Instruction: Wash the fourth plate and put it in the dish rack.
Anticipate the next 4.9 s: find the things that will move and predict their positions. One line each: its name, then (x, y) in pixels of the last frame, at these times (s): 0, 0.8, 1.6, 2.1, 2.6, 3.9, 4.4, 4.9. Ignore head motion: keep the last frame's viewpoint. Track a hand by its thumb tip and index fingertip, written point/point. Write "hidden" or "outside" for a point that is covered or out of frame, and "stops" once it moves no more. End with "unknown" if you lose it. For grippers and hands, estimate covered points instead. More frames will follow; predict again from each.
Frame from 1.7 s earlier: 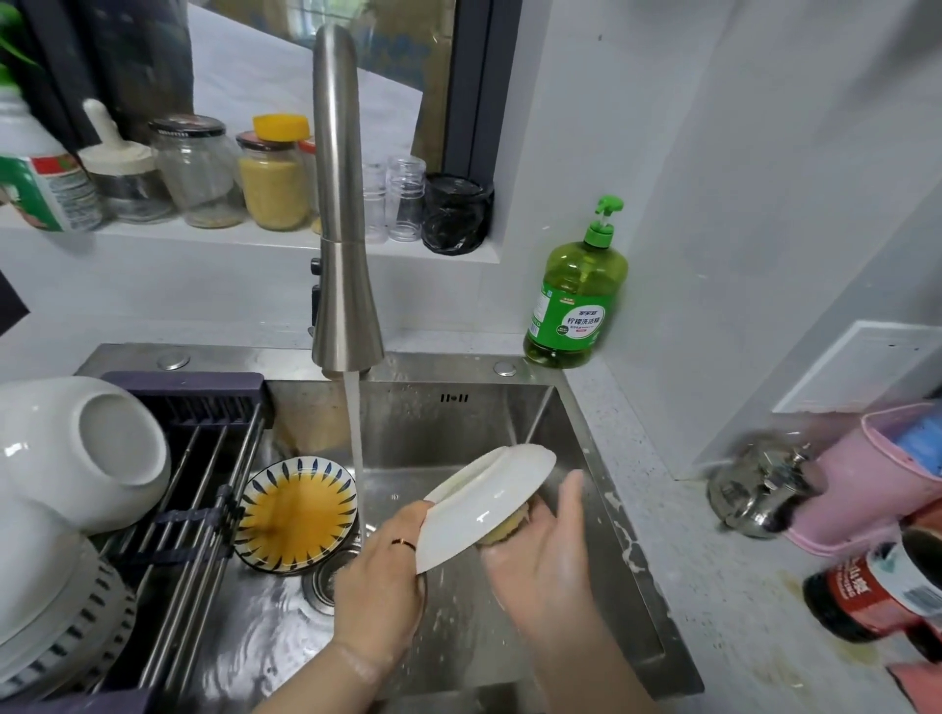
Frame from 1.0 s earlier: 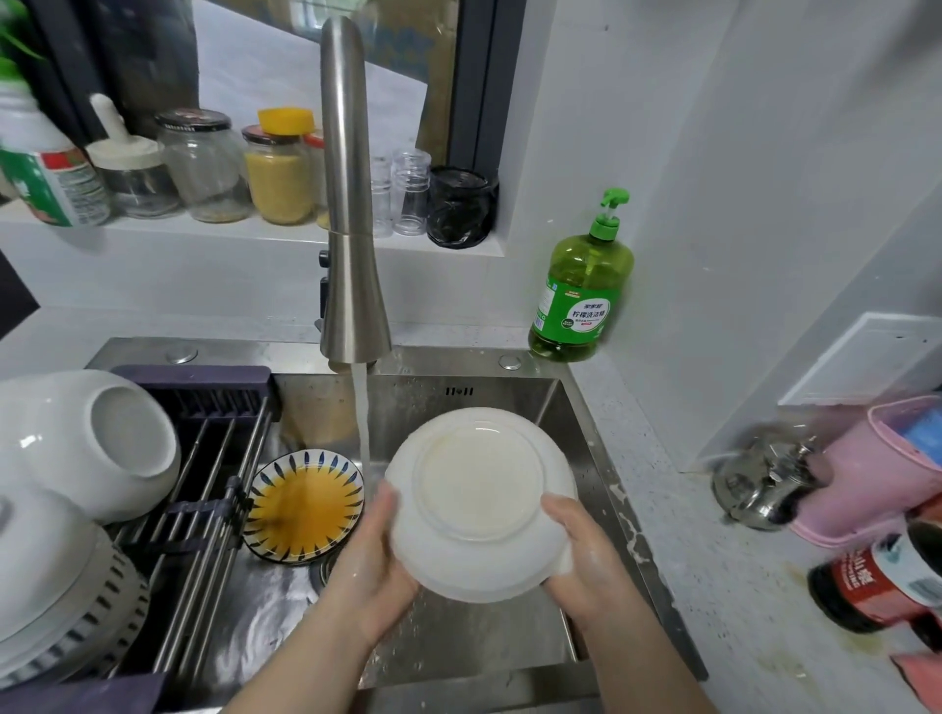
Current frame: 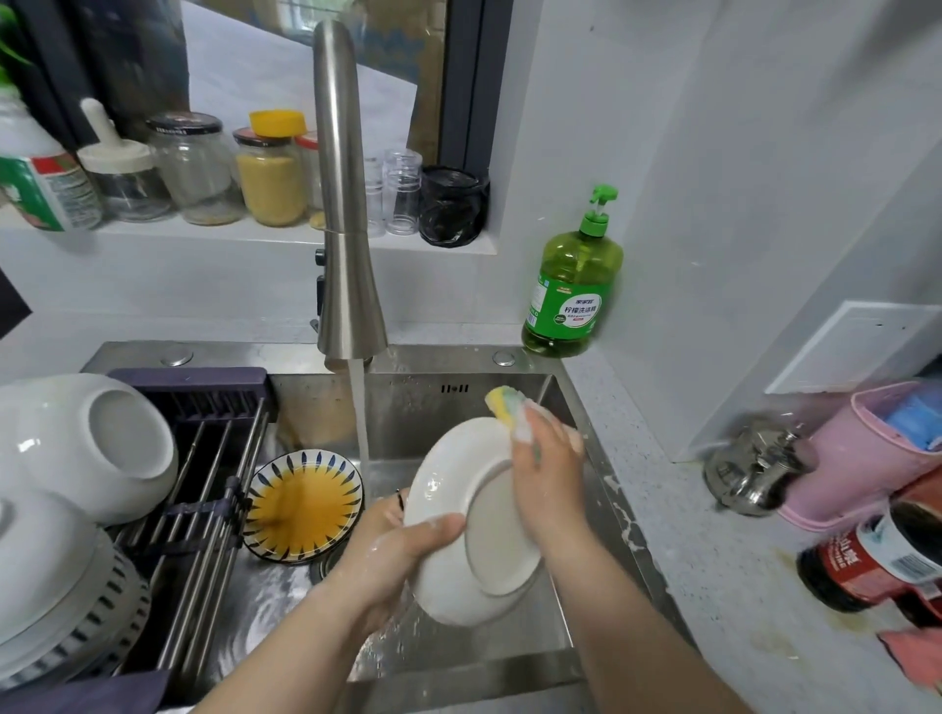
white plate with blue rim strokes: (475, 520) (459, 467) (482, 480) (498, 515) (459, 447) (496, 516) (518, 500) (500, 507)
yellow and green sponge: (511, 412) (445, 463) (569, 493) (448, 437) (540, 486) (578, 483) (668, 523) (677, 528)
left hand: (470, 542)/(471, 504) (434, 479)/(448, 472) (449, 474)/(464, 474) (487, 528)/(482, 502) (427, 458)/(447, 472) (487, 570)/(483, 529) (532, 544)/(494, 538) (487, 572)/(504, 562)
right hand: (533, 418)/(525, 384) (458, 498)/(451, 467) (553, 525)/(564, 490) (463, 471)/(445, 438) (525, 504)/(531, 465) (568, 450)/(568, 449) (690, 505)/(682, 521) (588, 466)/(559, 507)

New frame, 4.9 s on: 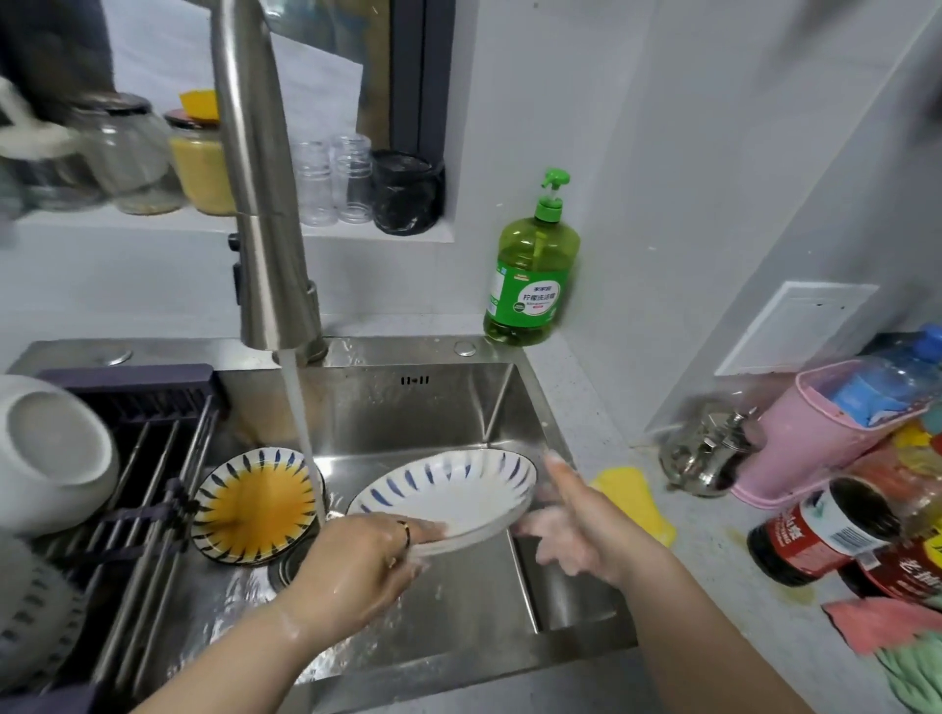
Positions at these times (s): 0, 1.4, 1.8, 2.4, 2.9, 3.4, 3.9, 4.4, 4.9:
white plate with blue rim strokes: (443, 499) (312, 476) (313, 476) (308, 473) (307, 497) (349, 498) (347, 495) (353, 514) (322, 514)
left hand: (426, 566)/(447, 555) (298, 559)/(313, 538) (302, 550)/(306, 532) (279, 544)/(283, 526) (256, 553)/(272, 531) (286, 551)/(294, 552) (302, 526)/(306, 516) (295, 576)/(305, 559) (264, 574)/(277, 550)
right hand: (536, 453)/(511, 496) (344, 546)/(323, 547) (348, 533)/(330, 538) (352, 521)/(343, 523) (376, 517)/(368, 511) (410, 510)/(401, 514) (403, 508)/(390, 506) (280, 538)/(262, 496) (256, 542)/(238, 495)

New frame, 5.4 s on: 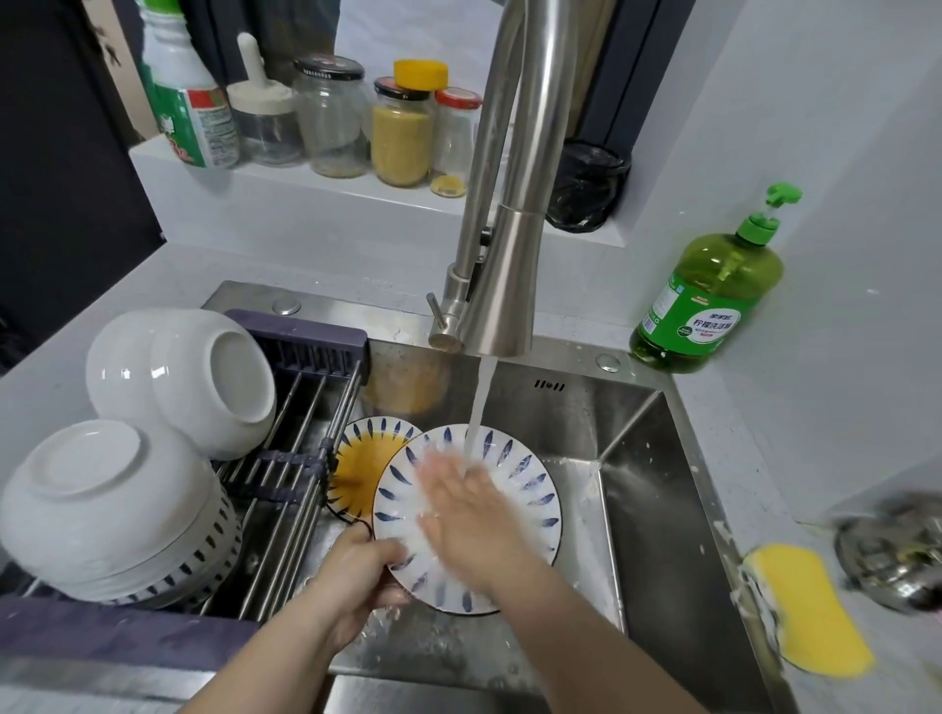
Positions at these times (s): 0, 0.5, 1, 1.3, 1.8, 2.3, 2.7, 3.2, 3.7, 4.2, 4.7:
white plate with blue rim strokes: (467, 518) (457, 503) (486, 508) (500, 509) (492, 520) (555, 492) (492, 501) (470, 488) (489, 500) (466, 486) (483, 521)
left hand: (405, 560)/(419, 536) (401, 545)/(413, 517) (420, 496)/(421, 518) (459, 541)/(457, 535) (460, 549)/(452, 548) (420, 517)/(434, 530) (522, 486)/(533, 506) (476, 479)/(483, 497) (483, 504)/(469, 511) (436, 471)/(427, 484) (462, 508)/(474, 497)
right hand: (424, 497)/(422, 441) (529, 514)/(555, 489) (527, 563)/(514, 541) (538, 575)/(522, 553) (528, 581)/(513, 572) (616, 502)/(612, 461) (558, 535)/(544, 518) (483, 639)/(497, 537) (445, 471)/(432, 412) (524, 409)/(508, 417) (428, 410)/(426, 434)

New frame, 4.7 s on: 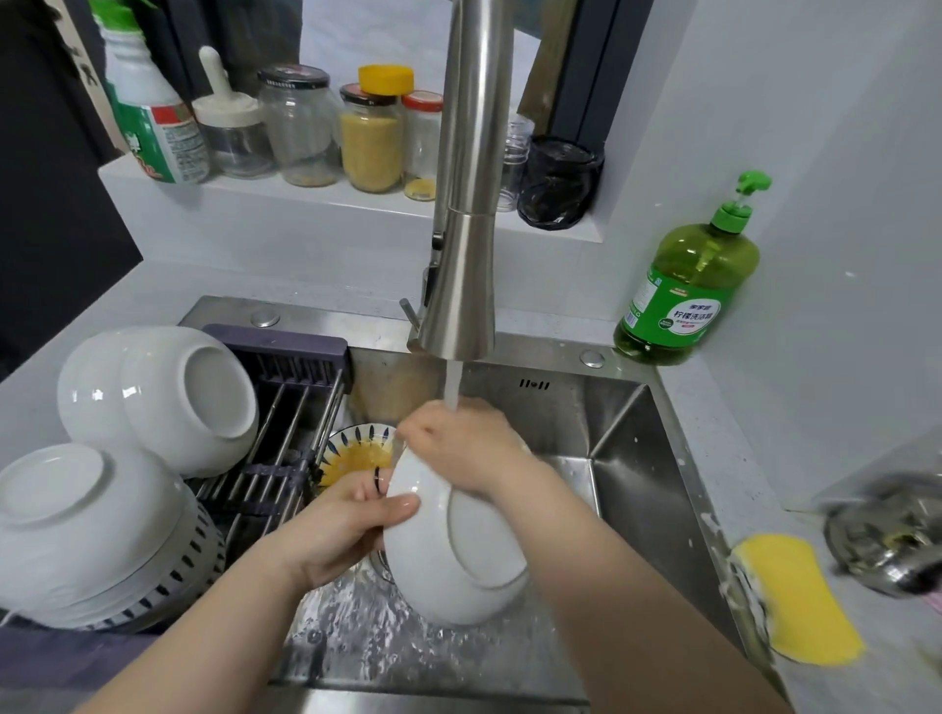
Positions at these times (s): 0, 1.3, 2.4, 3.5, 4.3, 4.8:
white plate with blue rim strokes: (458, 527) (472, 471) (457, 483) (435, 489) (439, 477) (458, 501)
left hand: (429, 516)/(447, 503) (398, 442)/(384, 427) (399, 453)/(420, 459) (370, 457)/(399, 457) (396, 454)/(414, 453) (469, 525)/(463, 539)
right hand: (401, 417)/(402, 441) (554, 412)/(546, 461) (386, 488)/(412, 442) (360, 531)/(387, 474) (435, 521)/(487, 513) (516, 446)/(511, 467)

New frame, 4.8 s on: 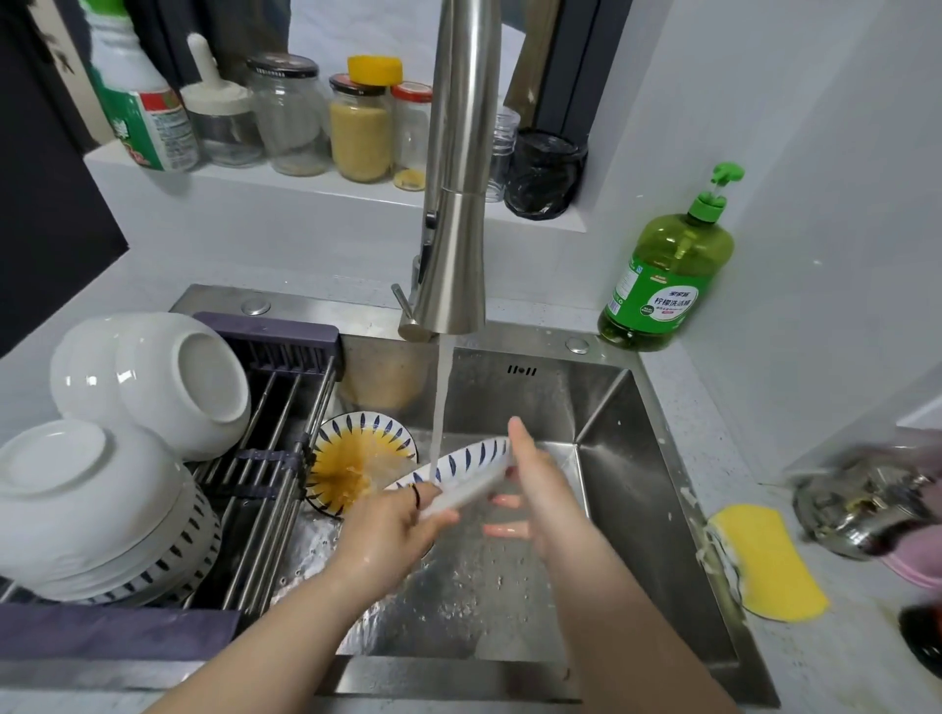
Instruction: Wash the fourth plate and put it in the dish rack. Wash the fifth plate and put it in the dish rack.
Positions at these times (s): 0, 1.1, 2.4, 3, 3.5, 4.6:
white plate with blue rim strokes: (450, 476) (283, 458) (218, 370) (202, 387) stops
left hand: (461, 496)/(455, 510) (198, 423)/(218, 422) (174, 324)/(168, 329) (165, 346)/(152, 304) (168, 360)/(156, 304) (285, 492)/(288, 421)
right hand: (505, 422)/(501, 445) (306, 476)/(334, 428) (192, 348)/(252, 341) (172, 368)/(239, 360) (183, 382)/(225, 371) (367, 497)/(363, 523)

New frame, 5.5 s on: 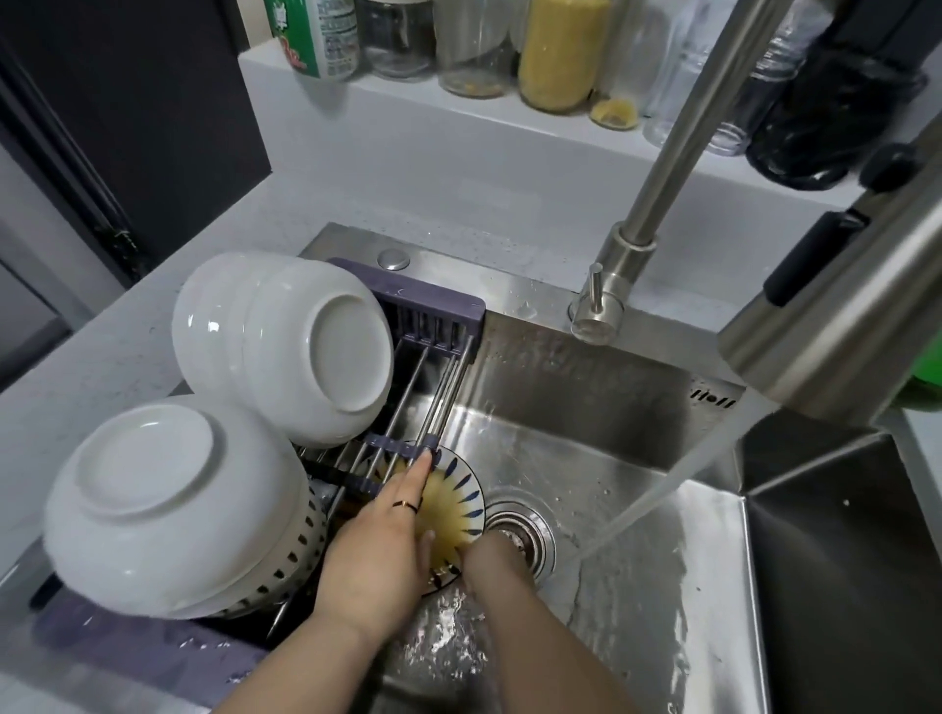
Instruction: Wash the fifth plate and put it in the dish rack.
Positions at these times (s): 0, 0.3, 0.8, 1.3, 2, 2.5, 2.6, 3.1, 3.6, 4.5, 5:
yellow and green sponge: hidden hidden outside outside outside outside outside (820, 695) outside (788, 702) (786, 691)
white plate with blue rim strokes: (437, 515) (444, 514) (478, 552) (539, 621) outside outside outside (814, 699) (804, 690) (811, 690) (834, 712)
left hand: (427, 511)/(422, 425) (427, 512)/(420, 427) (447, 517)/(425, 433) (486, 549)/(505, 520) (579, 711)/outside outside outside outside outside outside outside
right hand: (468, 554)/(466, 565) (469, 539)/(466, 559) (536, 536)/(529, 540) (645, 600)/(685, 607) outside outside outside outside/(836, 624) outside outside/(779, 662) outside/(748, 634)

